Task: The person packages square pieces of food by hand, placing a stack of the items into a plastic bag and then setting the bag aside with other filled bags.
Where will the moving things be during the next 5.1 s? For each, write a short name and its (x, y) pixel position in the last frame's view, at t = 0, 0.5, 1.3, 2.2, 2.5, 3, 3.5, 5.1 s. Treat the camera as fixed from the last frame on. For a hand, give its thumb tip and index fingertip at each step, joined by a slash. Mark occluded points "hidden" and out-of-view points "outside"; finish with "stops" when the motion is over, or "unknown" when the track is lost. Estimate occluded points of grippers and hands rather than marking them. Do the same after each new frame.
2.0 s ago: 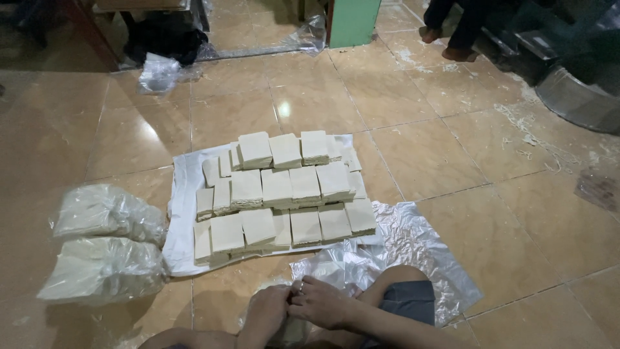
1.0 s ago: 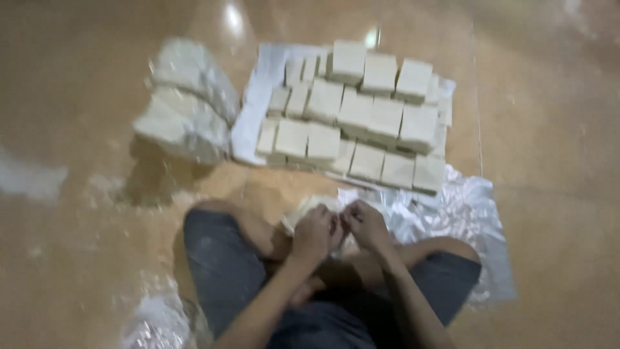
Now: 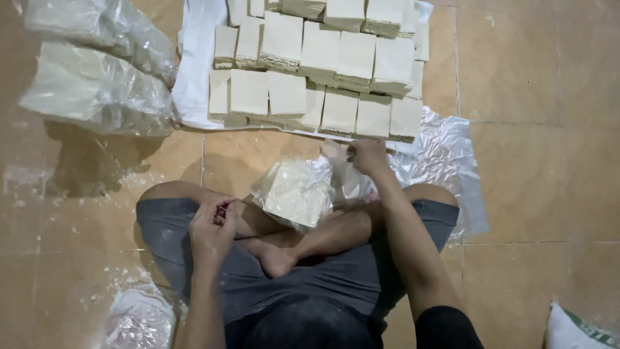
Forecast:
clear plastic bag: (347, 171) (401, 146) (377, 192) (334, 182) (320, 174) (278, 169) (201, 176) (255, 186)
stack of square dough sheets: (287, 95) (287, 95) (287, 95) (287, 95) (287, 95) (287, 95) (287, 95) (366, 182)
left hand: (234, 206)/(235, 203) (375, 227)/(361, 191) (384, 203)/(381, 202) (291, 166)/(284, 171) (280, 159)/(271, 158) (173, 177)/(187, 162) (186, 197)/(185, 177) (235, 219)/(243, 185)
right hand: (353, 161)/(351, 153) (443, 146)/(443, 134) (391, 193)/(399, 180) (372, 185)/(376, 165) (367, 157)/(369, 149) (385, 168)/(385, 159) (338, 125)/(348, 120) (350, 210)/(380, 195)

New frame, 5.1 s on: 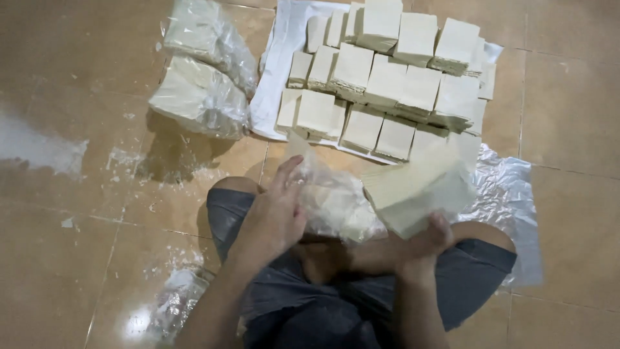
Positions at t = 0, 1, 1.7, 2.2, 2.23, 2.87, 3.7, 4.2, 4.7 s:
clear plastic bag: (315, 184) (313, 247) (375, 229) (356, 212) (356, 209) (364, 220) (365, 228) (367, 222) (364, 217)
stack of square dough sheets: (417, 192) (313, 248) (377, 236) (357, 217) (357, 214) (366, 225) (369, 233) (371, 227) (368, 223)
left hand: (296, 209)/(306, 181) (339, 297)/(357, 255) (372, 189)/(375, 182) (363, 155)/(354, 148) (364, 156)/(353, 152) (384, 197)/(384, 181) (373, 207)/(374, 179) (367, 206)/(363, 208) (380, 212)/(364, 187)
right hand: (398, 218)/(430, 207) (306, 331)/(300, 287) (314, 205)/(314, 174) (378, 209)/(374, 184) (386, 212)/(383, 183) (395, 198)/(394, 198) (375, 201)/(373, 213) (384, 205)/(379, 204) (381, 207)/(374, 205)

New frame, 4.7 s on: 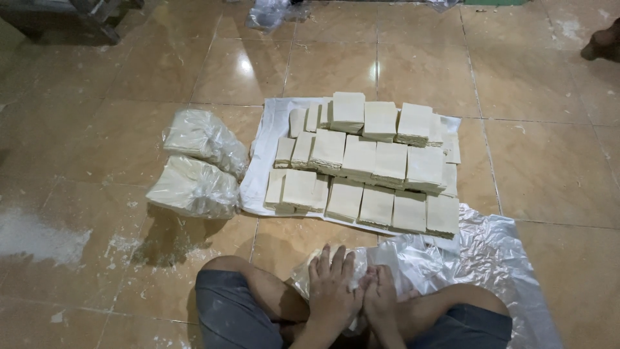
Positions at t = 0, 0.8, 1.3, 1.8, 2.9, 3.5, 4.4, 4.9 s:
clear bag filled with dough squares: (304, 275) (304, 275) (304, 275) (304, 275) (297, 252) (218, 226) (179, 211) (201, 173)
clear plastic bag: (355, 286) (350, 294) (348, 297) (348, 289) (308, 259) (202, 232) (143, 196) (162, 152)
stack of square dough sheets: (355, 291) (349, 299) (348, 302) (346, 295) (308, 261) (203, 234) (142, 196) (161, 152)
left hand: (366, 279)/(350, 255) (358, 266)/(354, 268) (359, 276)/(362, 272) (355, 273)/(352, 272) (305, 259)/(281, 263) (196, 234)/(184, 245) (136, 212)/(152, 207) (159, 157)/(177, 163)
right hand: (372, 274)/(366, 273) (375, 289)/(373, 287) (377, 290)/(369, 288) (369, 263)/(371, 272) (334, 242)/(330, 248) (239, 215)/(246, 223) (206, 211)/(211, 213) (189, 217)/(203, 205)

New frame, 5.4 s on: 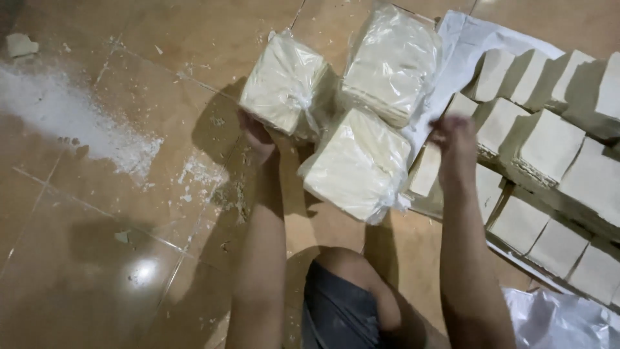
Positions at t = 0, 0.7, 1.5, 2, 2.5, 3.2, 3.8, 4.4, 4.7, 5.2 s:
clear plastic bag: (283, 85) (300, 75) (300, 75) (300, 75) (300, 75) hidden hidden hidden hidden hidden
stack of square dough sheets: (281, 85) (298, 75) (298, 75) (298, 75) (298, 75) hidden hidden hidden hidden hidden
clear bag filled with dough squares: (356, 165) (356, 165) (356, 165) (356, 165) (297, 149) (264, 34) (356, 77) stops
left hand: (231, 109)/(245, 98) (272, 120)/(259, 113) (256, 119)/(267, 105) (258, 182)/(262, 172) (279, 139)/(249, 139) (249, 47)/(238, 55) (387, 248)/(389, 245) outside (491, 337)/(457, 319) (484, 344)/(458, 329)
right hand: (452, 121)/(438, 121) (399, 71)/(391, 66) (392, 157)/(404, 140) (431, 301)/(431, 291) (325, 206)/(331, 166) (471, 308)/(475, 294) (479, 308)/(489, 300) outside outside (519, 336)/(524, 325)

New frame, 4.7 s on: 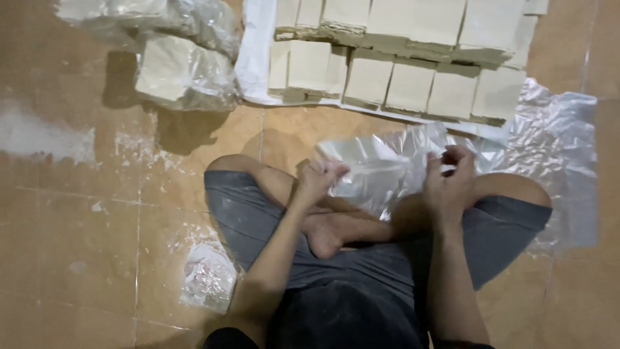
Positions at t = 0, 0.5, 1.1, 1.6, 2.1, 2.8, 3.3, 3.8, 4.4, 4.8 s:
clear plastic bag: (386, 173) (327, 176) (291, 169) (262, 152) (300, 182) (271, 159) (200, 122) (203, 126) (306, 149) (411, 166)
stack of square dough sheets: (309, 67) (309, 67) (309, 67) (309, 67) (309, 67) (309, 67) (303, 62) (303, 63) (419, 105) (376, 182)
left hand: (349, 171)/(332, 170) (327, 174)/(321, 174) (326, 186)/(317, 179) (283, 153)/(308, 159) (326, 192)/(327, 183) (268, 167)/(267, 168) (256, 163)/(251, 164) (251, 171)/(246, 174) (305, 171)/(320, 139) (357, 186)/(368, 138)
right hand: (425, 157)/(440, 149) (387, 165)/(391, 155) (337, 180)/(351, 151) (340, 179)/(332, 180) (334, 217)/(336, 207) (350, 145)/(356, 142) (305, 64)/(332, 68) (303, 66)/(337, 71) (404, 143)/(421, 123) (368, 201)/(370, 177)

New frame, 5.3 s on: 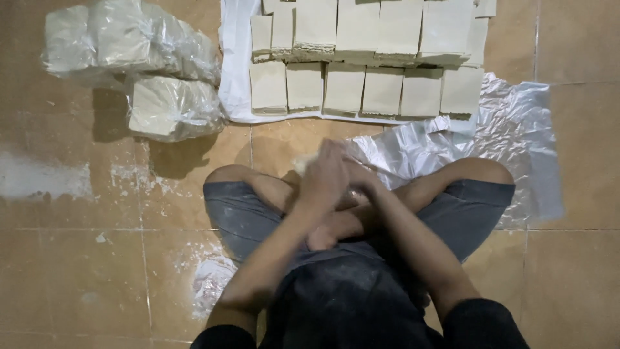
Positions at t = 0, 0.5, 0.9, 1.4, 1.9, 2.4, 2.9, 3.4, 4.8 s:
clear plastic bag: (334, 179) (318, 159) (325, 161) (326, 164) (332, 170) (332, 169) (326, 157) (329, 157) (333, 179)
stack of square dough sheets: (325, 174) (311, 161) (318, 159) (322, 155) (327, 161) (325, 166) (321, 158) (325, 158) (329, 183)
left hand: (341, 167)/(340, 152) (308, 120)/(304, 120) (328, 125)/(337, 116) (337, 142)/(335, 125) (332, 147)/(334, 122) (334, 149)/(326, 148) (322, 137)/(309, 135) (330, 149)/(324, 145) (337, 159)/(336, 154)
right hand: (336, 190)/(338, 186) (355, 160)/(354, 137) (345, 139)/(349, 130) (332, 134)/(334, 126) (338, 144)/(339, 137) (338, 148)/(337, 141) (341, 140)/(338, 137) (338, 146)/(343, 150) (346, 157)/(344, 159)

